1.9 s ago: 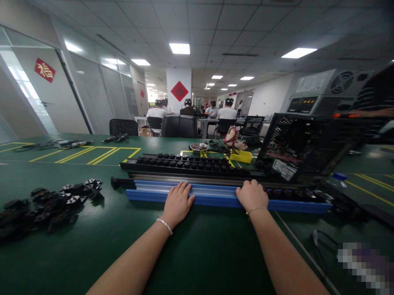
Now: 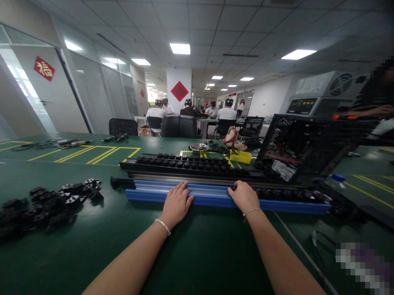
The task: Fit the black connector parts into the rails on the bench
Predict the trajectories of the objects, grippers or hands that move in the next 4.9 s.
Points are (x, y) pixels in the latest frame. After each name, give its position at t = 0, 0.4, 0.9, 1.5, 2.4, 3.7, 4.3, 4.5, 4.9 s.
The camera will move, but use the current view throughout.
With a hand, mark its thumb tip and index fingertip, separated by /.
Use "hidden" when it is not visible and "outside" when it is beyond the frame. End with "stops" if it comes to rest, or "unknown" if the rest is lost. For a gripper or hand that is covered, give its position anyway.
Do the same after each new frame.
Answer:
black connector part: (235, 188) (235, 188) (232, 189) (228, 188) (224, 189) (218, 190) (216, 189) stops
right hand: (230, 188)/(234, 187) (230, 189)/(237, 189) (227, 189)/(235, 192) (222, 189)/(230, 192) (218, 190)/(226, 193) (214, 191)/(220, 193) (213, 191)/(219, 193) stops

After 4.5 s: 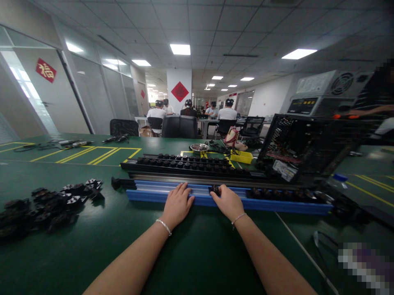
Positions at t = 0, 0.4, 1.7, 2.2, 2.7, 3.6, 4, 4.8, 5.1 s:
black connector part: (216, 189) (215, 189) (206, 190) (203, 190) (202, 190) (197, 189) (196, 190) (193, 189) (193, 189)
left hand: (193, 197)/(192, 190) (193, 197)/(192, 190) (193, 197)/(191, 186) (192, 197)/(190, 185) (193, 197)/(190, 185) (192, 196)/(189, 184) (193, 197)/(189, 184) (192, 197)/(189, 184) (193, 197)/(192, 182)
right hand: (213, 192)/(218, 193) (213, 193)/(217, 193) (207, 197)/(209, 191) (205, 199)/(206, 191) (205, 200)/(205, 191) (201, 204)/(201, 191) (200, 204)/(200, 191) (198, 207)/(197, 191) (198, 207)/(197, 191)

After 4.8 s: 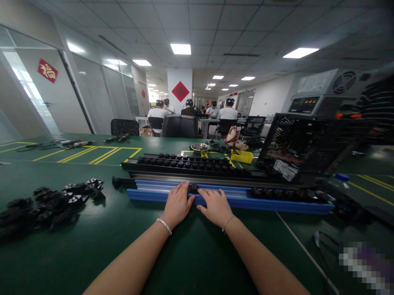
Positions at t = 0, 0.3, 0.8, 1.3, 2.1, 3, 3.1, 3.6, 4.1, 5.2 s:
black connector part: (193, 188) (193, 189) (191, 188) (189, 188) (184, 188) (176, 186) (176, 186) (172, 186) (169, 186) (162, 185)
left hand: (192, 196)/(189, 183) (193, 197)/(192, 181) (194, 201)/(198, 185) (193, 203)/(197, 186) (193, 196)/(191, 188) (183, 191)/(183, 187) (182, 190)/(183, 187) (178, 189)/(181, 187) (175, 188)/(178, 187) (167, 185)/(170, 185)

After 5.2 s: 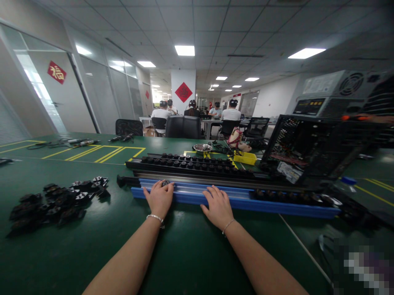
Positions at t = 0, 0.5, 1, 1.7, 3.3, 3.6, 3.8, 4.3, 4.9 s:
black connector part: (165, 184) (160, 184) (156, 183) (150, 182) (138, 180) (123, 177) (111, 175) hidden hidden
left hand: (170, 185)/(174, 185) (164, 184)/(169, 183) (160, 184)/(164, 183) (154, 182)/(157, 182) (145, 180)/(147, 186) unknown

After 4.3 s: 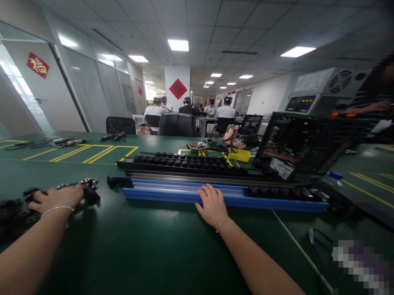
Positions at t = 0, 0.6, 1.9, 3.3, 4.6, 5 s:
black connector part: (253, 191) hidden (240, 186) (232, 187) (219, 188) (216, 188)
left hand: (79, 183)/(68, 188) (178, 187)/(175, 176) unknown

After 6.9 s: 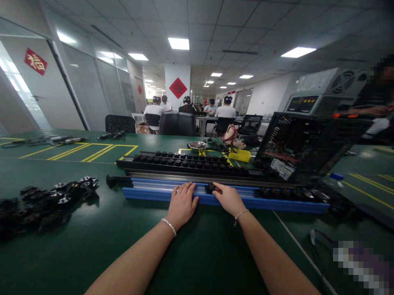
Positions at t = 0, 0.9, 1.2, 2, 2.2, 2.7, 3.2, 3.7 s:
black connector part: (211, 188) (205, 188) (199, 188) (196, 188) (195, 188) (193, 187) (187, 187) (184, 186)
left hand: (197, 197)/(196, 185) (198, 200)/(200, 191) (199, 202)/(201, 193) (201, 201)/(203, 188) (201, 201)/(202, 188) (201, 200)/(199, 188) (198, 197)/(193, 186) (193, 192)/(192, 187)
right hand: (214, 192)/(212, 183) (210, 192)/(207, 192) (207, 199)/(204, 190) (209, 199)/(208, 192) (209, 202)/(208, 193) stops

